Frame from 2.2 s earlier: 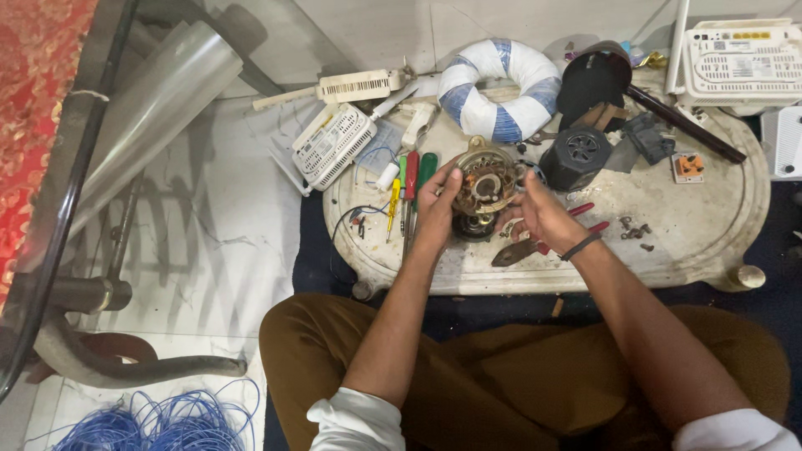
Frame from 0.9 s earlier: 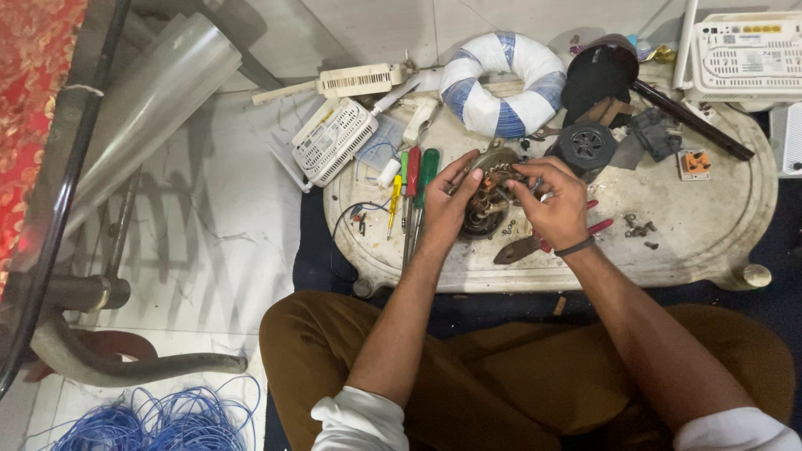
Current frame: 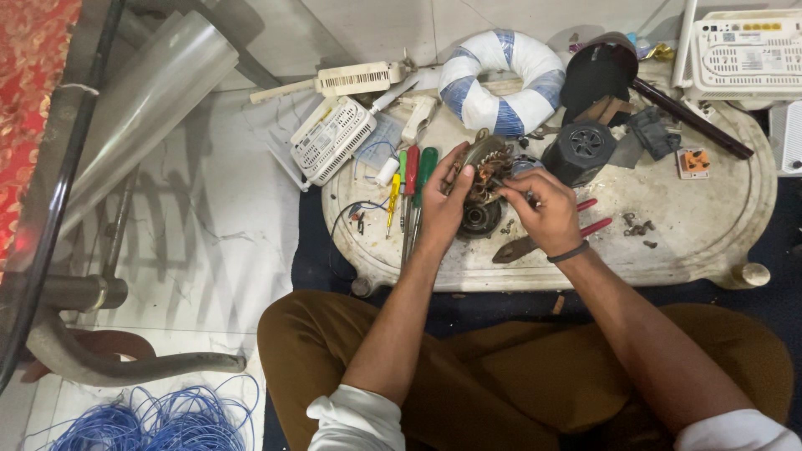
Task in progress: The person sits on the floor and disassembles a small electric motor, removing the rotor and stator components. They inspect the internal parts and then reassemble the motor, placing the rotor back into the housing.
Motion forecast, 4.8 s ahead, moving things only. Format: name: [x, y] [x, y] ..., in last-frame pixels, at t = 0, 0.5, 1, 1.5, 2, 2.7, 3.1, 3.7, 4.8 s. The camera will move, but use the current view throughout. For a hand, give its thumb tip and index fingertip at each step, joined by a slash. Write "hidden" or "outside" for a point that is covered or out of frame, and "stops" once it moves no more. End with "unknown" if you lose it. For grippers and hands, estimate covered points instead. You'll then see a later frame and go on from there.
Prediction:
motor stator with copper windings: [487, 168] [490, 165] [497, 171] [492, 173] [491, 187] [496, 194] [494, 196] [493, 200] [517, 177]
left hand: [470, 169]/[466, 145] [472, 169]/[469, 144] [477, 171]/[478, 146] [456, 167]/[468, 146] [454, 160]/[477, 156] [458, 170]/[481, 159] [464, 169]/[482, 163] [463, 176]/[486, 178] [440, 152]/[458, 160]
right hand: [501, 193]/[510, 187] [510, 181]/[514, 181] [501, 187]/[506, 182] [497, 198]/[519, 138] [494, 202]/[521, 157] [495, 208]/[520, 165] [492, 214]/[515, 169] [491, 218]/[515, 168] [502, 217]/[524, 140]

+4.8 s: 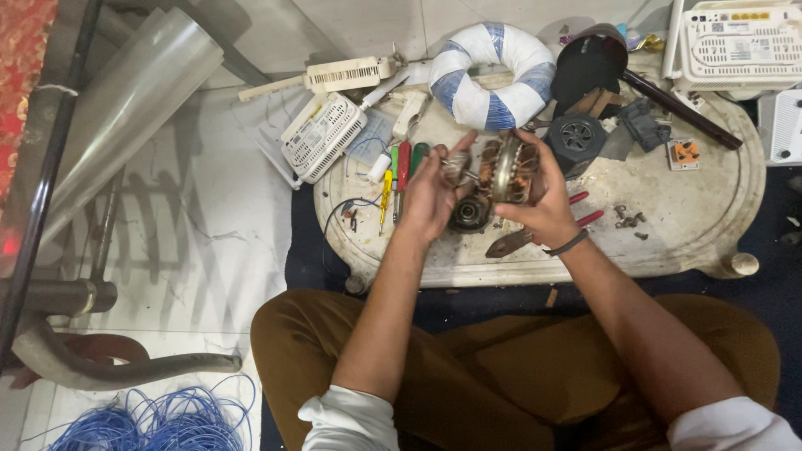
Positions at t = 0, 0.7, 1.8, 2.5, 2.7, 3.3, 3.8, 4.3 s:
motor stator with copper windings: [509, 170] [536, 161] [448, 157] [422, 162] [413, 161] [424, 169] [442, 179] [445, 234]
metal rotor with shaft: [456, 168] [450, 193] [434, 206] [422, 202] [417, 199] [425, 206] [419, 214] [398, 255]
black round motor end cap: [469, 213] [469, 213] [469, 213] [463, 207] [463, 195] [465, 185] stops
left hand: [430, 146]/[449, 154] [443, 146]/[479, 165] [436, 172]/[446, 170] [414, 171]/[435, 175] [404, 167]/[425, 172] [416, 169]/[437, 178] [429, 186]/[438, 192] [437, 241]/[427, 240]
right hand: [494, 211]/[515, 132] [585, 169]/[507, 139] [487, 202]/[491, 161] [483, 199]/[484, 186] [487, 193]/[484, 184] [486, 198]/[496, 152] [487, 199]/[489, 156] [511, 181]/[512, 166]

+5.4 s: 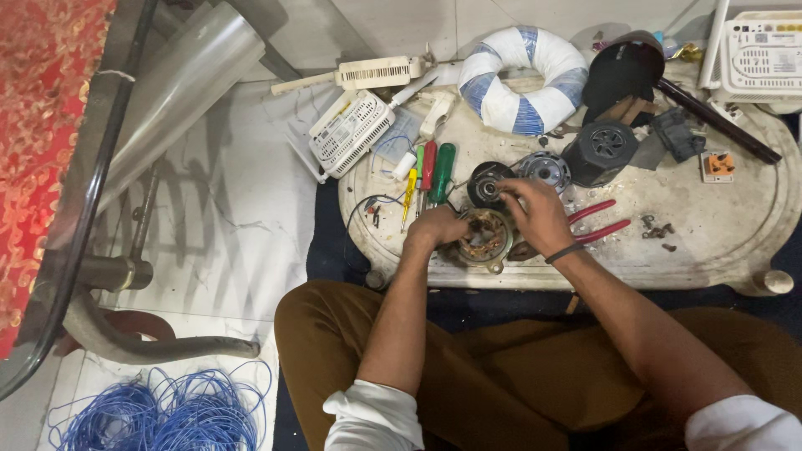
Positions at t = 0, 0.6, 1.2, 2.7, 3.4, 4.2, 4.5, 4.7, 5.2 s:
metal rotor with shaft: hidden hidden hidden hidden hidden [474, 222] [482, 211] [486, 203] [496, 203]
left hand: [466, 235]/[451, 229] [471, 230]/[452, 224] [476, 228]/[458, 221] [478, 225]/[457, 213] [447, 189]/[444, 209] [456, 175]/[487, 180] [461, 171]/[489, 164] [469, 172]/[491, 162] [497, 213]/[501, 188]
right hand: [502, 198]/[500, 185] [521, 177]/[521, 165] [496, 164]/[493, 161] [499, 214]/[502, 196] [493, 237]/[501, 197] [483, 235]/[486, 196] [481, 235]/[484, 202] [486, 226]/[490, 195] [531, 186]/[520, 162]

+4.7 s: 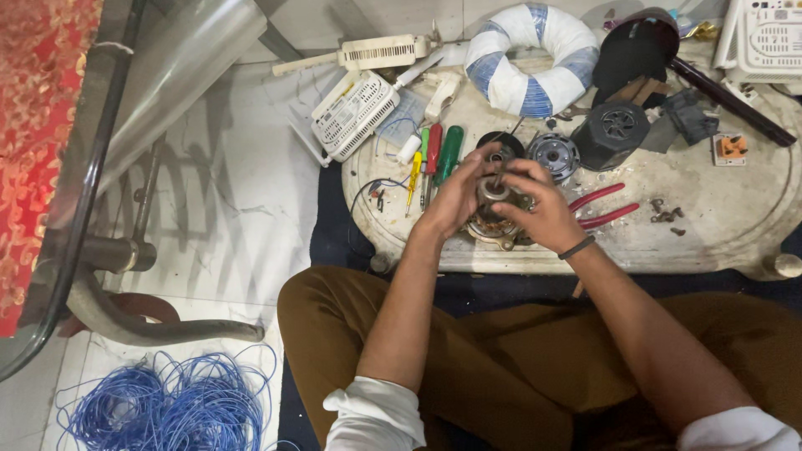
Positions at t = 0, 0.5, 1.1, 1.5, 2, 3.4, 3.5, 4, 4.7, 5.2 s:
metal rotor with shaft: [494, 188] [505, 188] [513, 189] [515, 195] [502, 158] [497, 161] [494, 163] [486, 161] [492, 166] [514, 165]
red-handled pliers: [574, 218] [574, 218] [574, 218] [574, 218] [574, 218] [564, 220] [566, 218] [572, 178] [533, 190] [559, 178]
left hand: [477, 156]/[500, 146] [505, 198]/[510, 172] [511, 193]/[519, 179] [505, 183]/[508, 200] [492, 169]/[497, 145] [498, 174]/[505, 150] [497, 179]/[503, 153] [496, 173]/[497, 148] [458, 146]/[466, 144] [497, 168]/[495, 170]
right hand: [494, 211]/[498, 180] [541, 170]/[530, 145] [545, 164]/[533, 156] [546, 166]/[534, 165] [523, 175]/[521, 146] [561, 228]/[551, 218] [562, 229]/[552, 213] [558, 170]/[548, 160] [518, 187]/[516, 164] [536, 164]/[537, 161]

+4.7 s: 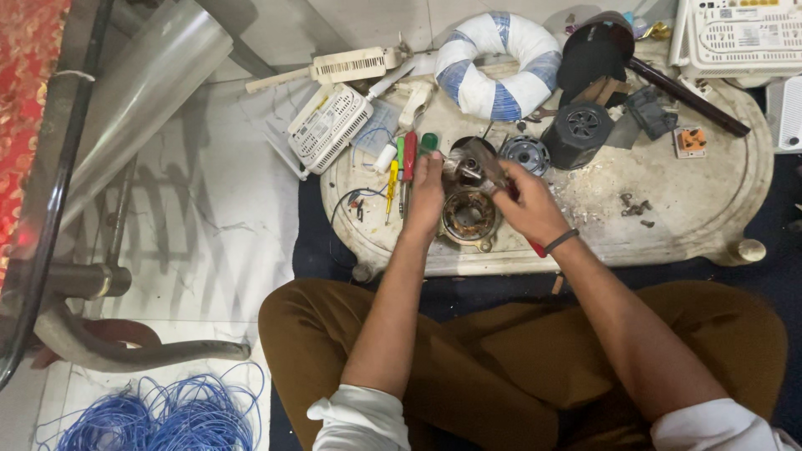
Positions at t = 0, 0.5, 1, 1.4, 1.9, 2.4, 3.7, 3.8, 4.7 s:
metal rotor with shaft: [467, 172] [488, 170] [497, 175] [466, 158] [471, 158] [467, 163] [466, 157] stops
red-handled pliers: [505, 194] [528, 181] [534, 179] [512, 186] [526, 185] [505, 188] [517, 184] stops
left hand: [433, 154]/[442, 152] [471, 174]/[470, 175] [488, 192]/[495, 204] [467, 171]/[473, 177] [469, 170]/[479, 181] [474, 169]/[482, 183] [466, 172]/[474, 181] stops
right hand: [493, 191]/[490, 169] [509, 168]/[510, 166] [518, 165]/[516, 149] [496, 182]/[510, 157] [507, 176]/[523, 151] [490, 185]/[505, 159] [496, 179]/[511, 154] stops

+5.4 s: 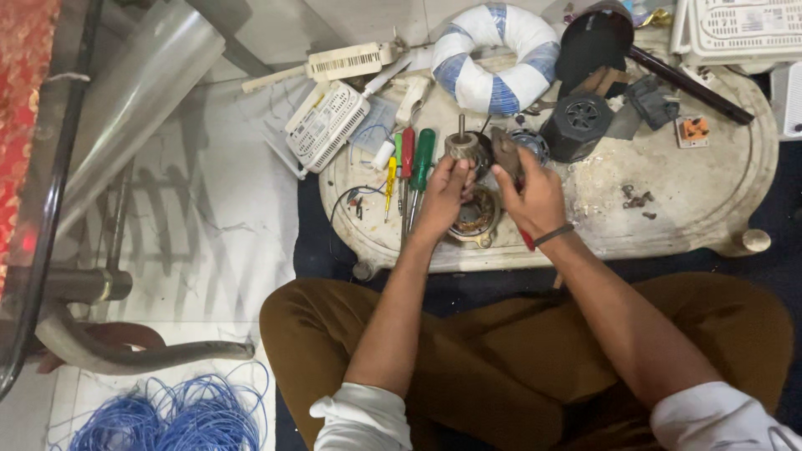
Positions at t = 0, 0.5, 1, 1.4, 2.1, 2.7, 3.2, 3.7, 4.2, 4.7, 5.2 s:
metal rotor with shaft: [461, 145] [483, 162] [491, 167] [495, 161] [522, 199] [524, 201] [524, 201] [524, 201] [524, 201] hidden hidden
red-handled pliers: [515, 179] [531, 176] [520, 190] [518, 184] [546, 191] [544, 201] [542, 187] [553, 184] [547, 186] stops
left hand: [466, 161]/[474, 167] [478, 174]/[481, 158] [480, 184]/[484, 178] [484, 181]/[484, 170] [452, 189]/[441, 190] [443, 202]/[443, 197] [444, 199]/[442, 192] [446, 199]/[446, 189] [446, 197]/[444, 190] [451, 188]/[453, 184] [444, 176]/[448, 170]
right hand: [495, 168]/[507, 146] [511, 159]/[518, 141] [488, 191]/[486, 149] [484, 183]/[492, 154] [509, 194]/[529, 194] [505, 203]/[534, 196] [511, 181]/[536, 163] [520, 176]/[540, 162] [521, 178]/[530, 166] [468, 244]/[463, 178] [477, 231]/[470, 181]

